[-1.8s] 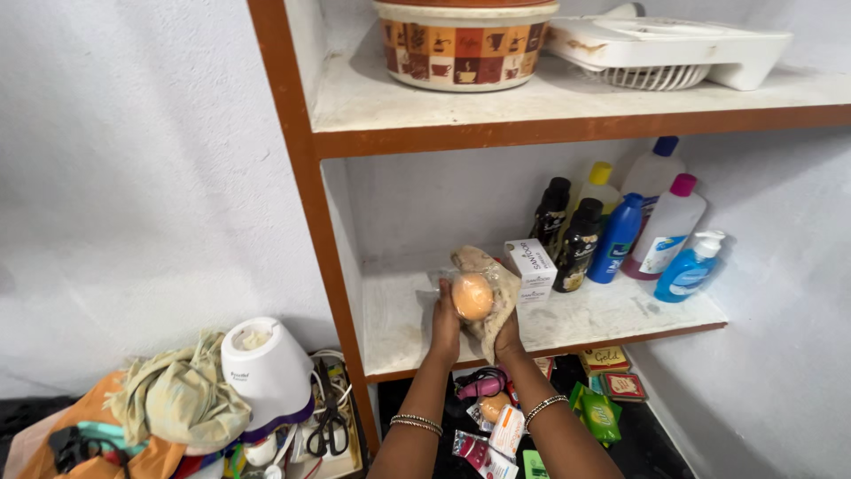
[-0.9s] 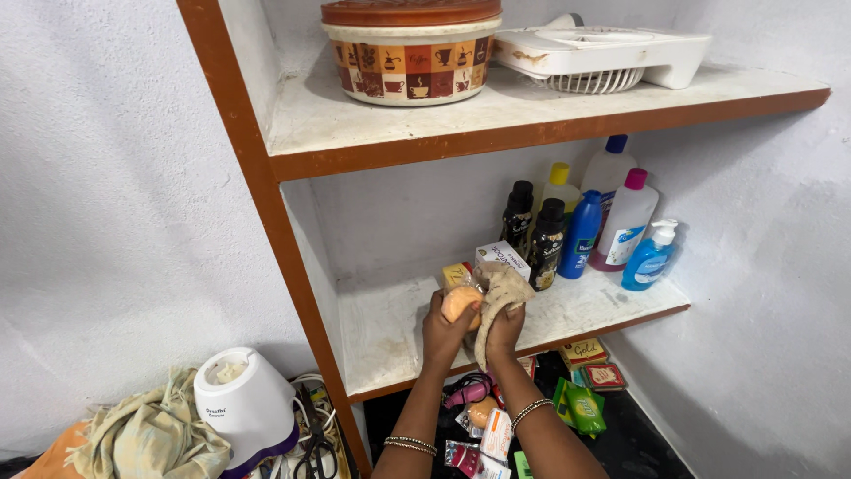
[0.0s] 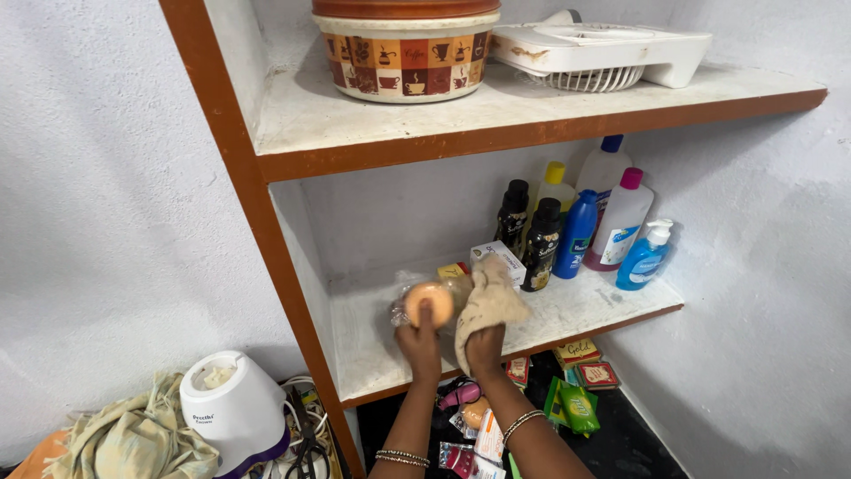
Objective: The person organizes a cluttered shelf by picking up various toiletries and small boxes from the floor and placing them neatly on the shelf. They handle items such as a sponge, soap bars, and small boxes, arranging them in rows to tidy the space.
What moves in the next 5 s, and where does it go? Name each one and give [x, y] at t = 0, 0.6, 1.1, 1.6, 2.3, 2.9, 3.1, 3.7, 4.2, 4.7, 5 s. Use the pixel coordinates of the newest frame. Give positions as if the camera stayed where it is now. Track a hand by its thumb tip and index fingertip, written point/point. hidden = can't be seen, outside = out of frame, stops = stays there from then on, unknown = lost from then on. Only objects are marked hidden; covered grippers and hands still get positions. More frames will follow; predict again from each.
round orange soap in clear wrap: [428, 305] [434, 297] [400, 289] [411, 285] [417, 286] [428, 300] stops
beige cleaning cloth: [488, 303] [452, 349] [425, 347] [437, 348] [440, 345] [443, 352] [445, 358] [458, 440] [432, 451] stops
white and orange soap pack: [491, 436] [491, 436] [491, 436] [491, 436] [491, 436] [491, 436] [491, 436] [491, 436] [491, 436] [491, 436] [500, 419]
left hand: [426, 304]/[432, 308] [426, 297]/[410, 287] [392, 286]/[377, 286] [425, 292]/[390, 274] [431, 303]/[401, 275] [436, 320]/[414, 278] [429, 321]/[410, 272] [447, 431]/[451, 424] [592, 478]/outside outside [517, 426]/[505, 425]
right hand: [473, 311]/[473, 299] [457, 315]/[462, 275] [429, 343]/[438, 346] [445, 325]/[457, 339] [448, 322]/[457, 337] [457, 323]/[448, 323] [462, 330]/[453, 333] [460, 403]/[457, 399] [582, 343]/[574, 340] [652, 349]/[646, 344] [527, 418]/[525, 416]

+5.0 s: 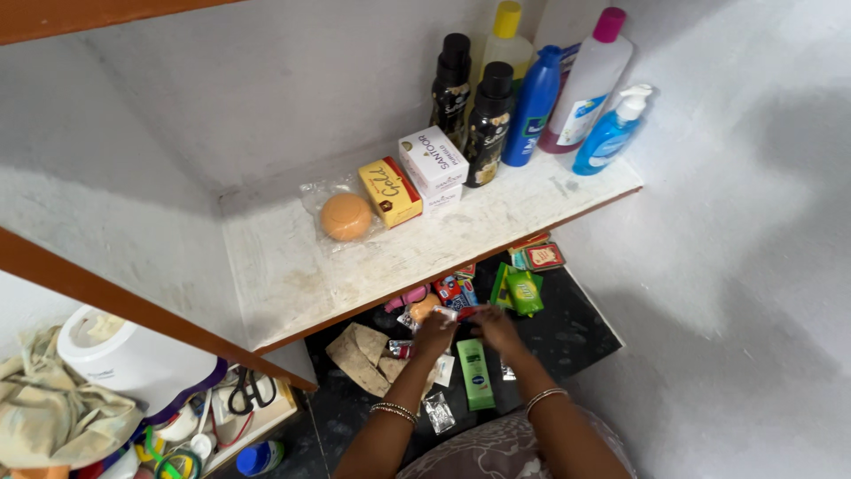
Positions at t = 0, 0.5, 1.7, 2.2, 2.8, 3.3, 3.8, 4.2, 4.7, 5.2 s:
round orange soap in clear wrap: [423, 309] [429, 305] [493, 292] [410, 248] [356, 215] [362, 228] [351, 202] [336, 193] stops
white and orange soap pack: [445, 317] [440, 326] [441, 336] stops
left hand: [463, 320]/[452, 318] [421, 293]/[414, 296] [459, 299]/[456, 297] [400, 203]/[391, 194] [308, 189]/[314, 204] [345, 211]/[328, 215] [311, 207]/[308, 210] [303, 213]/[296, 192] [315, 213]/[306, 201] [276, 217]/[268, 208]
right hand: [473, 311]/[471, 307] [434, 322]/[443, 292] [524, 282]/[508, 276] [442, 217]/[442, 227] [373, 219]/[375, 212] [388, 213]/[389, 203] [369, 228]/[368, 225] [370, 216]/[372, 207] [364, 220]/[374, 197] [420, 206]/[429, 182]

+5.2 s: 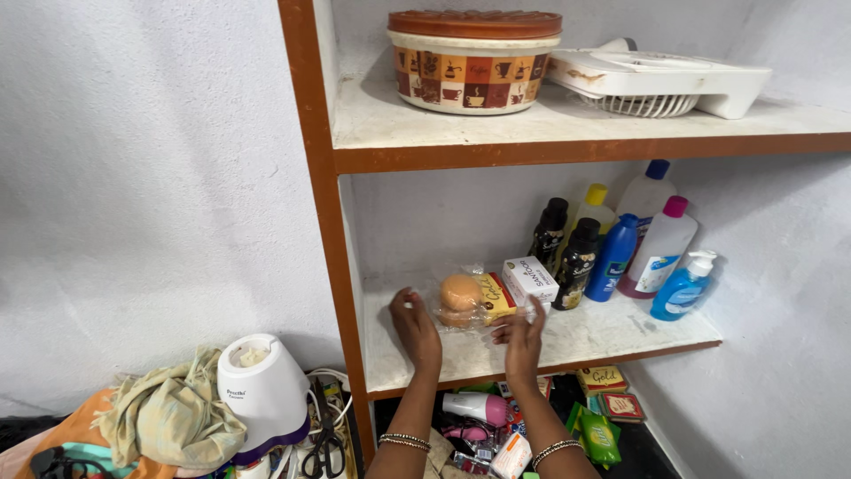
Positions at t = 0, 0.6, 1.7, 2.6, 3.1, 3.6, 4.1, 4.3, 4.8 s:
green Liril soap bar: [600, 440] [600, 440] [600, 440] [603, 427] [601, 440] [614, 443] [543, 387] [461, 352] [408, 326]
left hand: [416, 295]/[409, 290] [496, 342]/[482, 353] [495, 408]/[502, 415] [597, 429]/[587, 427] [593, 422]/[596, 435] [616, 431]/[597, 430] [517, 382]/[520, 382] [436, 348]/[443, 354] [413, 340]/[397, 319]
right hand: [521, 309]/[527, 296] [491, 377]/[496, 362] [587, 428]/[577, 427] [614, 432]/[618, 429] [607, 430]/[601, 434] [649, 441]/[621, 435] [545, 390]/[568, 364] [476, 396]/[490, 354] [436, 379]/[430, 351]

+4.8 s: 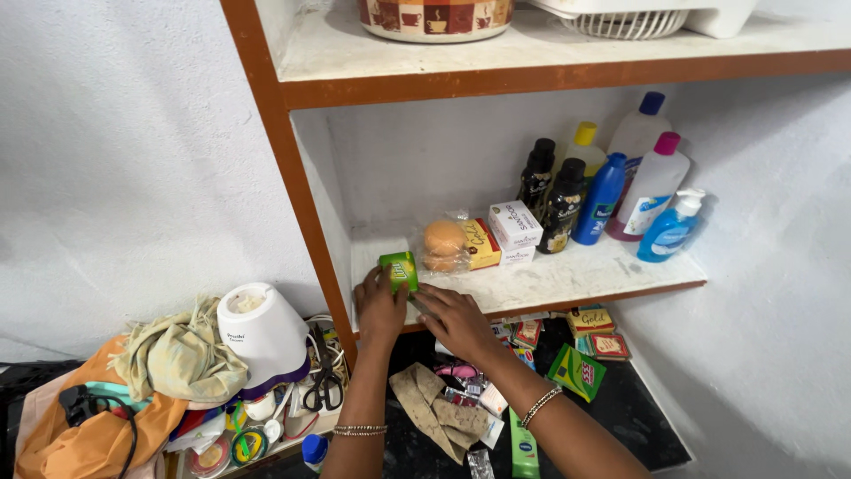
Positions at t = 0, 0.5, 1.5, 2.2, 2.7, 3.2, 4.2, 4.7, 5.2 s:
red and green soap box: [608, 346] [608, 346] [608, 346] [608, 346] [608, 346] [606, 361] [651, 350] [563, 309] [472, 301]
flat green scrub pad packet: [576, 373] [576, 373] [576, 373] [576, 373] [581, 372] [585, 384] [567, 394] stops
left hand: [404, 285]/[388, 265] [410, 285]/[389, 257] [503, 381]/[500, 360] [578, 419]/[573, 394] [590, 379]/[580, 358] [597, 376]/[580, 359] [650, 369]/[646, 321] [564, 349]/[542, 299] [469, 338]/[449, 298]
right hand: [423, 320]/[417, 294] [424, 323]/[419, 298] [491, 364]/[491, 334] [619, 404]/[625, 386] [616, 368]/[620, 347] [611, 376]/[615, 336] [649, 373]/[653, 324] [560, 352]/[592, 286] [475, 333]/[477, 291]

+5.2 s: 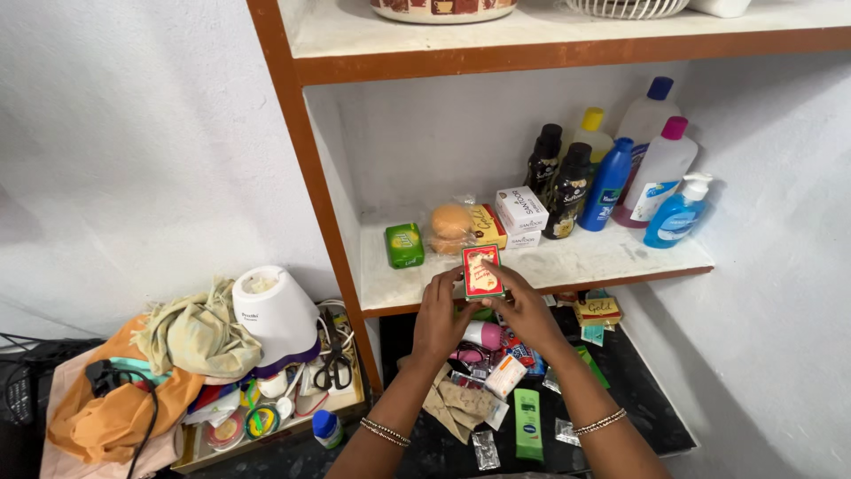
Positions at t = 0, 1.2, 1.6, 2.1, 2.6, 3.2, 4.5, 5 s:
red and green soap box: [481, 271] [487, 214] [485, 214] [485, 214] [485, 214] [485, 214] [485, 214] [494, 221]
yellow Gold soap box: [598, 309] [598, 309] [598, 309] [598, 309] [598, 309] hidden [588, 265] [565, 237]
flat green scrub pad packet: [590, 366] [590, 366] [590, 366] [590, 366] [590, 366] [583, 374] [561, 370] [561, 370]
left hand: [479, 304]/[460, 266] [450, 256]/[450, 221] [448, 255]/[453, 223] [522, 341]/[525, 343] [565, 367]/[573, 342] [591, 364]/[583, 330] [580, 315]/[572, 284] [504, 241]/[492, 200]
right hand: [484, 299]/[487, 259] [509, 238]/[496, 215] [498, 246]/[500, 213] [556, 323]/[554, 298] [622, 365]/[629, 341] [597, 331]/[598, 307] [605, 296]/[609, 267] [572, 259]/[568, 234]

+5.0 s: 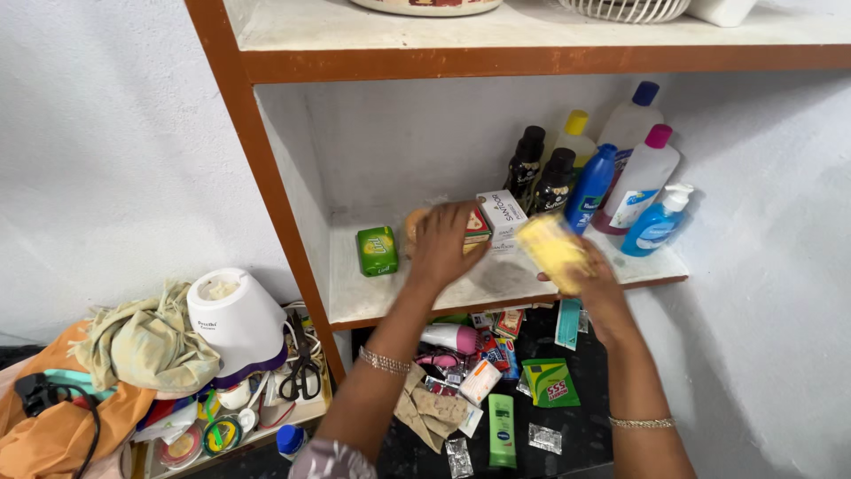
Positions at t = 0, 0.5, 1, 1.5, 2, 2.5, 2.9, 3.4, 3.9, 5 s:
round orange soap in clear wrap: [416, 222] [416, 222] [416, 222] [416, 222] [416, 222] [421, 224] [426, 226] [395, 231] stops
red and green soap box: [475, 224] [474, 212] [451, 175] [449, 198] [484, 196] [480, 193] [480, 193] [480, 193] [480, 193] [462, 197]
yellow Gold soap box: [556, 253] [533, 246] [470, 219] [469, 226] [469, 221] [469, 221] [469, 221] [473, 221] [473, 222] [460, 223]
left hand: [486, 246]/[474, 202] [480, 241]/[470, 183] [467, 197]/[440, 149] [464, 224]/[442, 173] [483, 222]/[482, 188] [453, 247]/[451, 191] [438, 244]/[433, 206] [465, 235]/[460, 193] [465, 237]/[459, 208] [465, 237]/[451, 204]
right hand: [558, 269]/[553, 241] [550, 270]/[563, 236] [474, 249]/[494, 211] [467, 248]/[485, 209] [495, 252]/[508, 214] [494, 253]/[496, 218] [496, 253]/[496, 219] [496, 254]/[501, 218] [495, 255]/[504, 218] [474, 241]/[473, 203]

